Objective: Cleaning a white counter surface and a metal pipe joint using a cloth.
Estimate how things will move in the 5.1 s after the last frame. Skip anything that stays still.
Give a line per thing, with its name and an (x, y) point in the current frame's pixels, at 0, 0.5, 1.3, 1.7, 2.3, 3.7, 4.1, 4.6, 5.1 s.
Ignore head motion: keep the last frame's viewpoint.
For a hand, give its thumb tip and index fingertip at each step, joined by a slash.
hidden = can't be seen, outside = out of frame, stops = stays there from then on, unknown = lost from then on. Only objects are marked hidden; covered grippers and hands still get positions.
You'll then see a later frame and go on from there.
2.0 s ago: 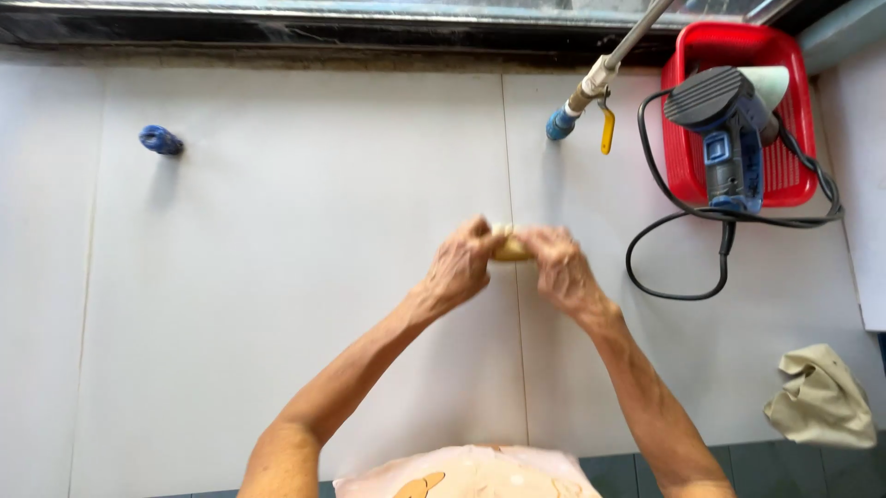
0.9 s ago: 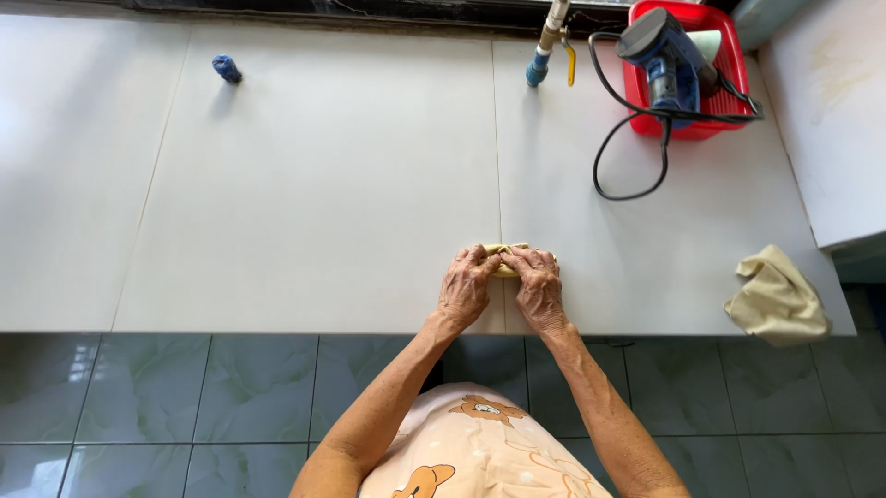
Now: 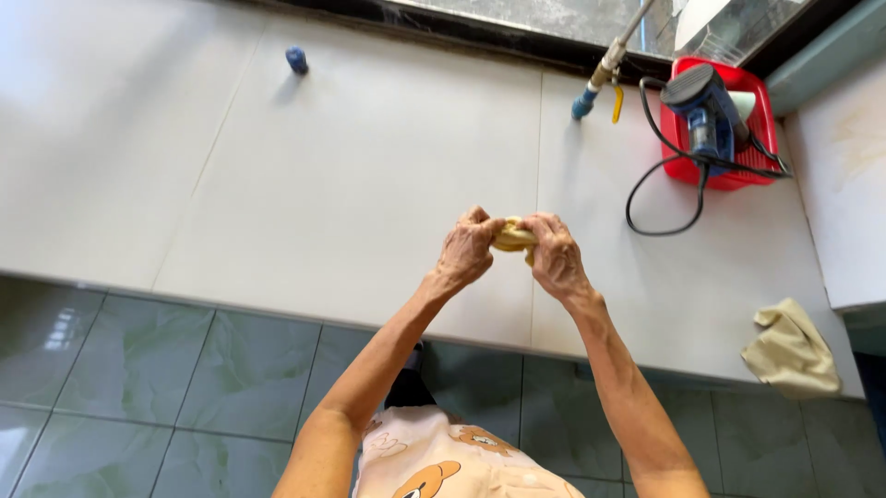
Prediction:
yellow cloth: (514, 237) (514, 150) (484, 346) (518, 380) (564, 279) (596, 193) (605, 111) (583, 121) (572, 169)
left hand: (486, 244)/(506, 229) (489, 172)/(504, 152) (452, 348)/(474, 325) (483, 371)/(503, 360) (525, 285)/(548, 267) (558, 203)/(569, 188) (568, 127)/(580, 115) (552, 134)/(564, 120) (537, 181)/(553, 165)
right hand: (534, 244)/(523, 229) (529, 169)/(517, 155) (500, 344)/(482, 326) (534, 372)/(512, 356) (572, 294)/(561, 272) (598, 206)/(592, 194) (597, 141)/(597, 127) (587, 146)/(580, 130) (584, 190)/(568, 176)

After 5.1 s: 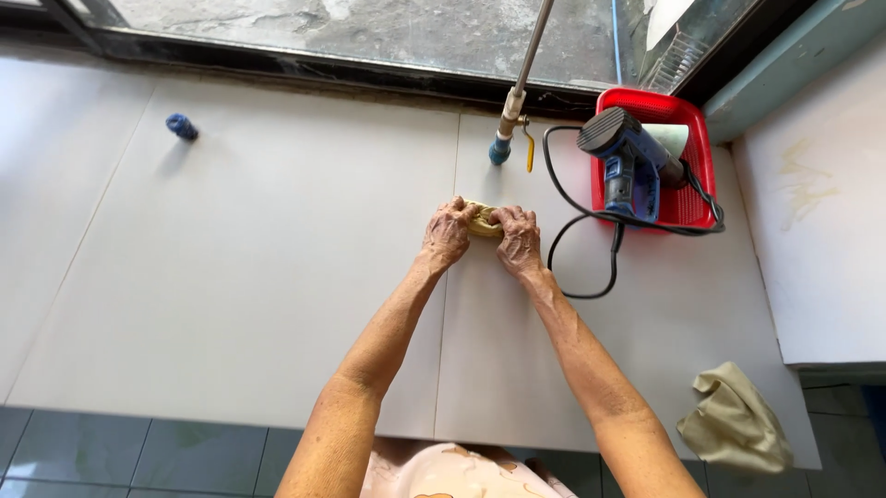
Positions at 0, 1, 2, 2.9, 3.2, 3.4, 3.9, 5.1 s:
yellow cloth: (483, 220) outside outside (624, 463) (621, 418) stops
red plastic basket with heat gun and cup: (653, 163) (653, 163) (653, 163) (653, 163) (653, 163) (653, 163) (599, 186) (477, 259)
left hand: (460, 228)/(477, 208) outside/(457, 496) (503, 457)/(524, 429) (571, 406)/(589, 384) (584, 321)/(576, 299) (611, 297)/(577, 272) (579, 246)/(557, 237) (450, 327)/(420, 306)
right hand: (512, 235)/(492, 221) outside (565, 449)/(547, 434) (613, 427)/(598, 403) (671, 325)/(665, 308) (696, 259)/(689, 249) (647, 197)/(650, 185) (524, 294)/(540, 271)

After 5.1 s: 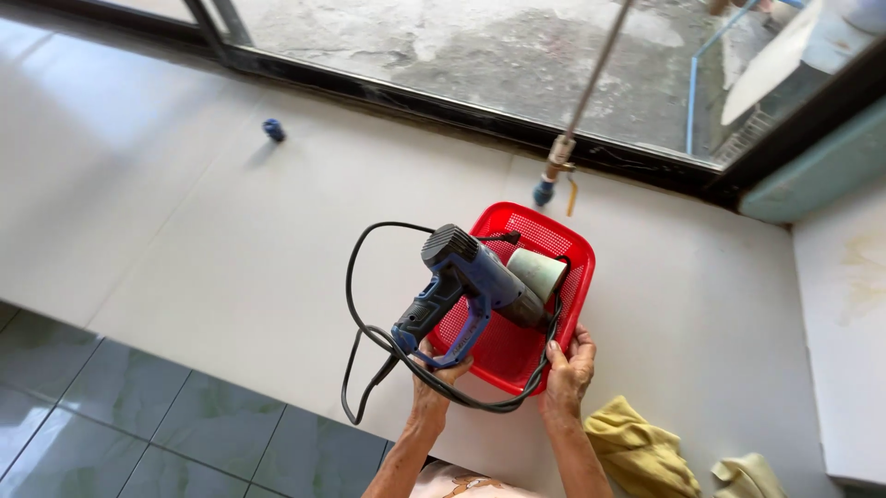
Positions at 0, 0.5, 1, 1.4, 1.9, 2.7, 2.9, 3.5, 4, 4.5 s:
yellow cloth: (640, 451) (640, 451) (640, 451) (640, 451) (665, 454) (656, 320) (669, 261) (657, 155) (574, 136) (640, 164)
red plastic basket with heat gun and cup: (512, 297) (457, 211) (452, 201) (437, 197) stops
left hand: (473, 359)/(447, 332) (433, 264)/(408, 246) (456, 282)/(446, 275) (615, 438)/(623, 417) (588, 385)/(594, 372) (595, 318)/(607, 304) (602, 276)/(614, 260) (546, 185)/(545, 167) (537, 166)/(529, 145) (538, 159)/(536, 150)
right hand: (553, 343)/(573, 322) (503, 235)/(516, 217) (511, 238)/(514, 222) (615, 379)/(605, 364) (637, 432)/(638, 414) (611, 330)/(617, 315) (609, 290)/(621, 271) (617, 164)/(625, 149) (523, 171)/(518, 153) (617, 187)/(603, 179)

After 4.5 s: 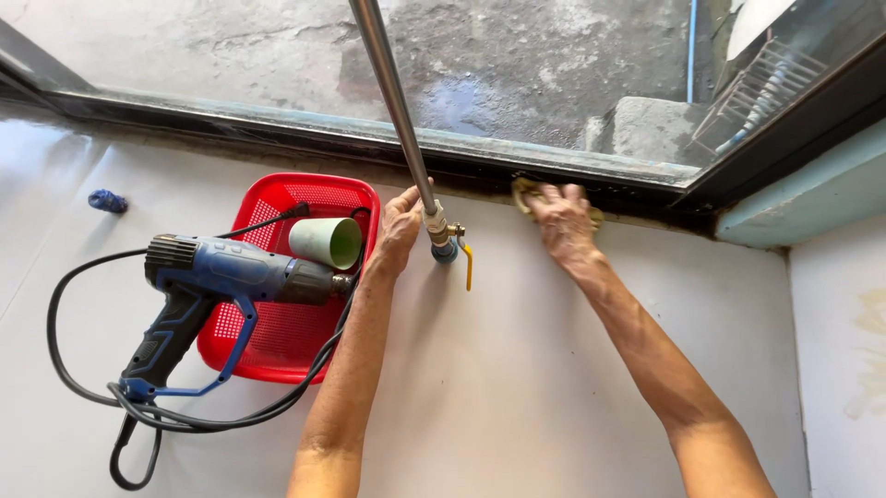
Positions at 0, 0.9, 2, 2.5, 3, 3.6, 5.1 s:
yellow cloth: (548, 202) (587, 206) (498, 233) (429, 197) (509, 280) (541, 209) (577, 244)
left hand: (430, 197)/(431, 181) (425, 216)/(433, 206) (431, 251)/(434, 232) (436, 256)/(435, 236) (475, 313)/(482, 279) (500, 231)/(499, 191) (603, 254)/(547, 223)
right hand: (548, 208)/(530, 198) (589, 207)/(576, 202) (523, 245)/(497, 231) (425, 218)/(411, 204) (511, 285)/(499, 284) (518, 217)/(503, 204) (572, 238)/(554, 222)

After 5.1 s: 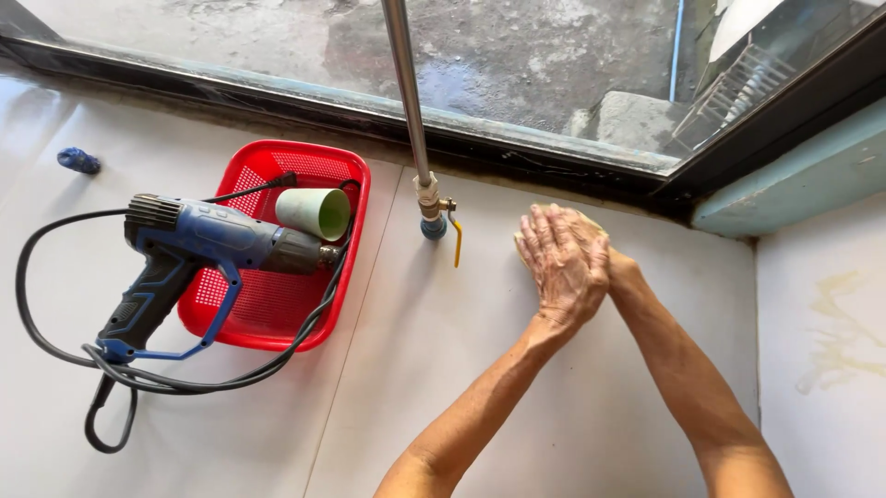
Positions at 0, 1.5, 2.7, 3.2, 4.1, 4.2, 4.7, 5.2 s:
yellow cloth: (570, 228) (463, 180) (558, 206) (561, 267) (507, 274) (495, 205) (431, 167) (500, 282)
red plastic basket with heat gun and cup: (277, 245) (277, 245) (277, 245) (277, 245) (277, 245) (277, 245) (277, 245) (269, 228)
left hand: (598, 237)/(545, 203) (501, 230)/(483, 191) (536, 224)/(547, 193) (544, 283)/(572, 259) (473, 331)/(485, 303) (444, 309)/(457, 287) (399, 193)/(405, 161) (380, 237)/(384, 195)
right hand: (567, 222)/(549, 205) (472, 171)/(439, 172) (538, 220)/(539, 210) (566, 280)/(555, 279) (523, 268)/(508, 254) (507, 213)/(502, 190) (430, 199)/(415, 190) (499, 283)/(480, 275)

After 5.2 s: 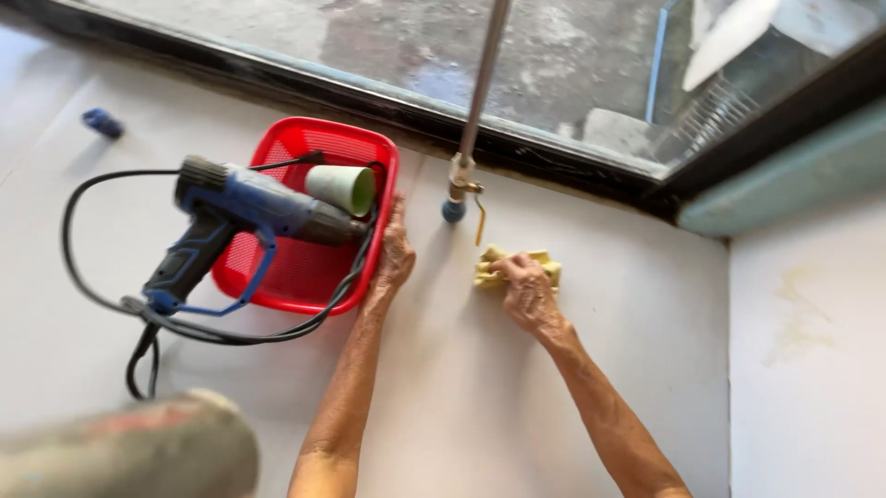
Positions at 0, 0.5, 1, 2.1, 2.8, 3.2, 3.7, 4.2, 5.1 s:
yellow cloth: (515, 271) (417, 179) (445, 284) (584, 203) (590, 299) (635, 193) (637, 249) (630, 213) (709, 217)
red plastic basket with heat gun and cup: (307, 216) (289, 216) (280, 223) stops
left hand: (406, 227)/(410, 189) (385, 243)/(375, 192) (391, 238)/(384, 206) (563, 219)/(585, 175) (554, 316)/(573, 303) (603, 205)/(621, 191) (599, 274)/(621, 253) (594, 229)/(609, 216) (687, 227)/(692, 223)
right hand: (514, 271)/(497, 265) (407, 201)/(400, 169) (460, 304)/(444, 284) (596, 197)/(585, 194) (596, 321)/(574, 306) (639, 205)/(624, 188) (643, 270)/(625, 256) (644, 227)/(625, 212) (688, 256)/(699, 224)

